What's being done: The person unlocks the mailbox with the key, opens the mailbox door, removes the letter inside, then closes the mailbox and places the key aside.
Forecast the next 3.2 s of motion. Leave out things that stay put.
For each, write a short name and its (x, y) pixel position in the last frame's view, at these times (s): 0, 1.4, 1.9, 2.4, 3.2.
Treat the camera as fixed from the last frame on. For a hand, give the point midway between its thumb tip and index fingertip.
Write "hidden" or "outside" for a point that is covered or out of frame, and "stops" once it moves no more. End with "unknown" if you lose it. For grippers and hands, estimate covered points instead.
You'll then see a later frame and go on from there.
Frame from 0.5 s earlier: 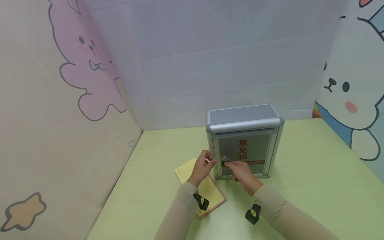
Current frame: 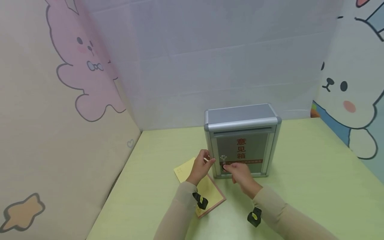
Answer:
black-headed key with ring: (224, 167) (232, 182) (233, 186) (237, 196) (236, 195)
right hand: (224, 169) (231, 184) (232, 189) (240, 197) unknown

